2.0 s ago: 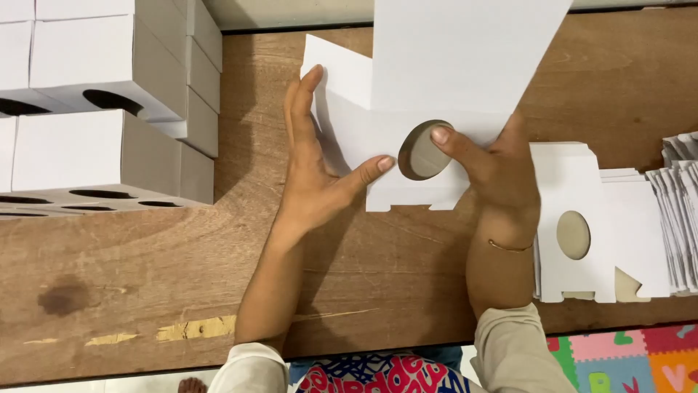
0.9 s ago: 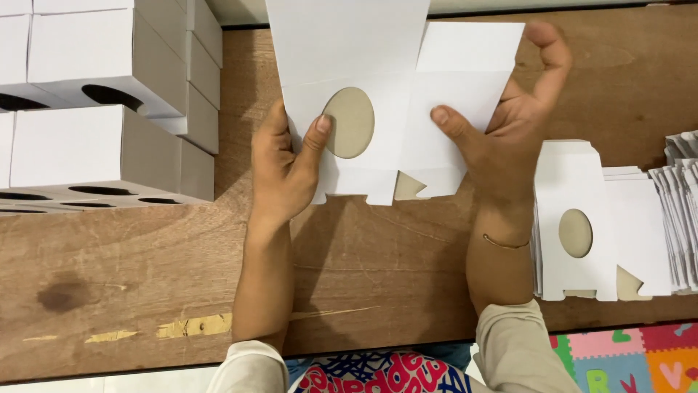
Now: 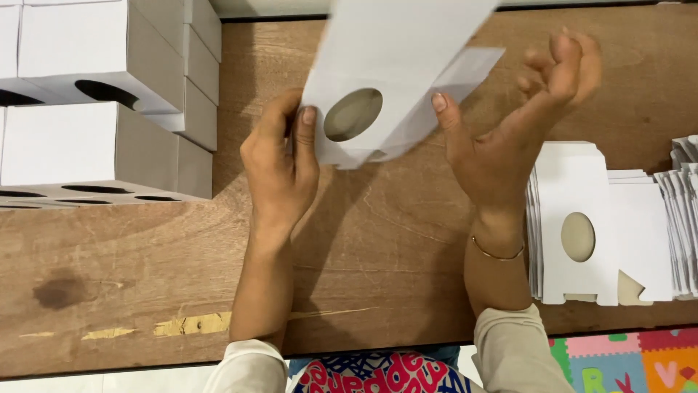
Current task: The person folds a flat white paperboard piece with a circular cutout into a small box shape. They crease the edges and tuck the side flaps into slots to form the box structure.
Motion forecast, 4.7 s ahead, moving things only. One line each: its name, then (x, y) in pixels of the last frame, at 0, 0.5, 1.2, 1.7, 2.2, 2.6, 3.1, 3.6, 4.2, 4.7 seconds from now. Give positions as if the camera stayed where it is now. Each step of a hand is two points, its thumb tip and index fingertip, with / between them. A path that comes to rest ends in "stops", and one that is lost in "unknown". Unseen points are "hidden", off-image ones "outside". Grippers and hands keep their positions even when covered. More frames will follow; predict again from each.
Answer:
white paperboard box with round cutout: (387, 82) (380, 141) (386, 162) (383, 169) (386, 169) (392, 167) (394, 177) (400, 170) (405, 165) (407, 169)
left hand: (307, 113)/(307, 98) (357, 132)/(368, 132) (382, 149)/(388, 154) (383, 148)/(390, 163) (374, 152)/(381, 160) (383, 148)/(391, 158) (383, 160)/(388, 160) (404, 173)/(386, 160) (395, 168)/(386, 162) (392, 166)/(389, 161)
right hand: (435, 90)/(555, 40) (400, 128)/(406, 137) (405, 154)/(406, 158) (420, 150)/(405, 165) (409, 150)/(409, 162) (425, 148)/(406, 159) (420, 153)/(406, 162) (422, 150)/(412, 161) (422, 150)/(406, 159) (421, 150)/(403, 159)

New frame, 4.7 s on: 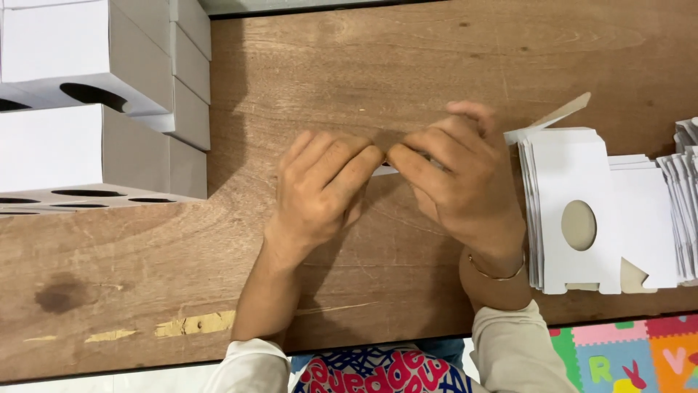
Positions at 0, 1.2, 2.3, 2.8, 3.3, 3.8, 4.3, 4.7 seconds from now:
white paperboard box with round cutout: (397, 164) (384, 156) (384, 158) (375, 154) (380, 159) (381, 148) (391, 136) (393, 156)
left hand: (380, 161)/(378, 156) (342, 143)/(360, 145) (389, 154)/(374, 150) (358, 131)/(364, 136) (377, 142)/(378, 143) (351, 125)/(348, 132) (356, 131)/(356, 124) (397, 152)/(377, 142)
right hand: (411, 144)/(394, 154) (407, 134)/(395, 148) (410, 135)/(400, 152) (396, 129)/(401, 140) (399, 137)/(400, 143) (425, 124)/(426, 141) (424, 122)/(431, 137) (422, 137)/(391, 145)

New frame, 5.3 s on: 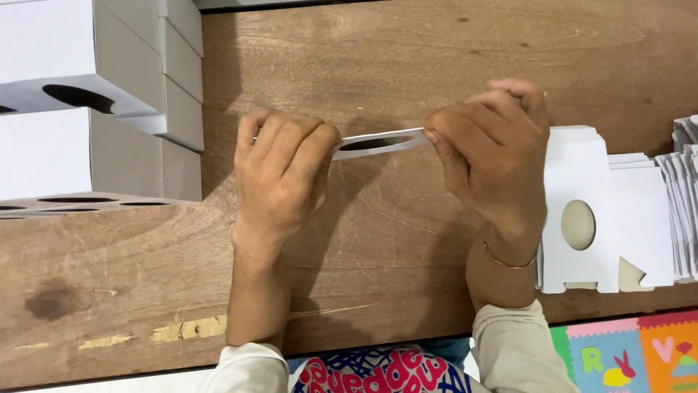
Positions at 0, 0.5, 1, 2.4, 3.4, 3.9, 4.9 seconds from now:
white paperboard box with round cutout: (384, 143) (381, 142) (349, 74) (397, 130) (397, 149) (390, 168) (395, 169)
left hand: (333, 127)/(333, 132) (330, 126)/(327, 128) (263, 103)/(259, 96) (381, 156)/(375, 153) (374, 168)/(379, 170) (382, 170)/(381, 163) (369, 172)/(385, 164)
right hand: (432, 119)/(433, 134) (443, 115)/(441, 143) (462, 127)/(513, 86) (473, 137)/(432, 140) (423, 155)/(398, 164) (434, 164)/(402, 165) (433, 150)/(404, 167)

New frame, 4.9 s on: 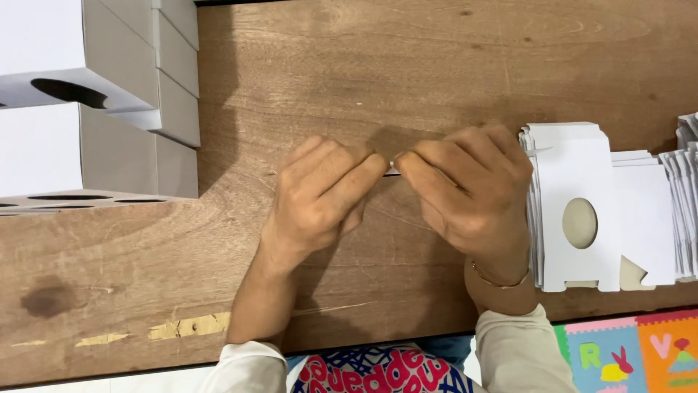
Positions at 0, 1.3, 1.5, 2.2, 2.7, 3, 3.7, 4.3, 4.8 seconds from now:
white paperboard box with round cutout: (393, 168) (390, 167) (388, 182) (391, 168) (392, 165) (389, 168) (393, 169) (395, 154) (393, 169)
left hand: (366, 172)/(383, 163) (382, 152)/(380, 155) (371, 161)/(382, 160) (382, 163)/(384, 164) (375, 156)/(380, 157) (371, 153)/(379, 156) (378, 155)/(383, 155) (374, 157)/(382, 155) (381, 157)/(382, 161)
right hand: (433, 149)/(403, 166) (410, 149)/(404, 160) (421, 147)/(396, 158) (426, 159)/(401, 165) (413, 147)/(405, 159) (420, 152)/(402, 160) (411, 147)/(403, 160) (409, 153)/(414, 162) (416, 151)/(403, 162)

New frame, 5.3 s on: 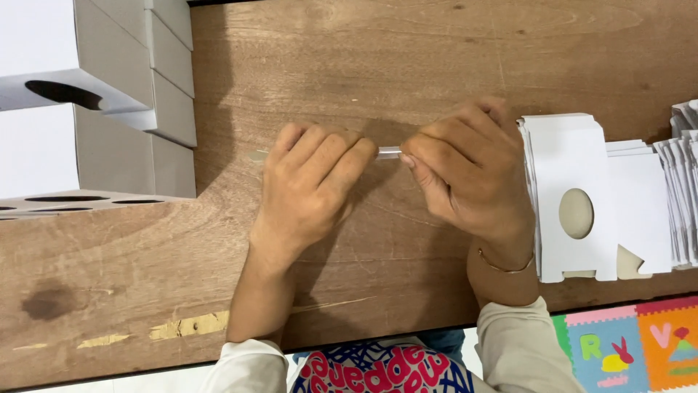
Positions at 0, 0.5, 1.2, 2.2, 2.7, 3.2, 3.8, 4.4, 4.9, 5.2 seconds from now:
white paperboard box with round cutout: (389, 153) (391, 148) (393, 149) (391, 161) (387, 158) (389, 150) (385, 156) (377, 142) (380, 137) (382, 142)
left hand: (363, 146)/(368, 149) (390, 155)/(372, 150) (378, 146)/(382, 154) (370, 153)/(369, 154) (381, 167)/(382, 168) (376, 161)/(380, 157) (364, 159)/(375, 163) (387, 149)/(371, 147) (341, 131)/(344, 136) (338, 135)/(335, 128)
right hand: (407, 143)/(411, 154) (423, 136)/(408, 154) (429, 145)/(398, 157) (426, 142)/(409, 162) (419, 149)/(393, 162) (409, 144)/(395, 155) (407, 145)/(396, 159) (399, 133)/(395, 148) (419, 124)/(418, 143) (432, 120)/(426, 140)

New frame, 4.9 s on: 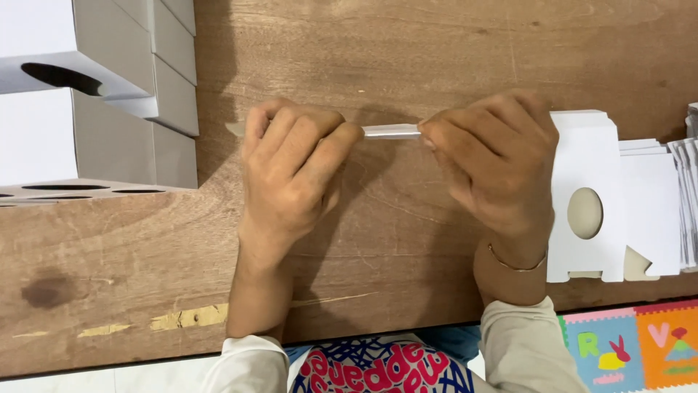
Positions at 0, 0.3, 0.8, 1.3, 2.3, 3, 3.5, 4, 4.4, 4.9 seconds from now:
white paperboard box with round cutout: (390, 132) (392, 138) (392, 107) (422, 48) (440, 85) (360, 98) (391, 90) (379, 104) (382, 118) (389, 134)
left hand: (350, 125)/(353, 130) (346, 129)/(344, 122) (332, 125)/(302, 105) (331, 119)/(316, 77) (367, 154)/(325, 44) (289, 85)/(306, 43) (257, 144)/(299, 36) (355, 185)/(280, 43) (335, 217)/(289, 61) (323, 227)/(311, 74)
right hand: (431, 119)/(429, 139) (445, 115)/(438, 136) (484, 94)/(481, 97) (595, 52)/(594, 48) (450, 119)/(455, 84) (392, 131)/(447, 85) (400, 176)/(478, 45) (430, 189)/(520, 38) (443, 198)/(445, 115) (450, 186)/(449, 142)

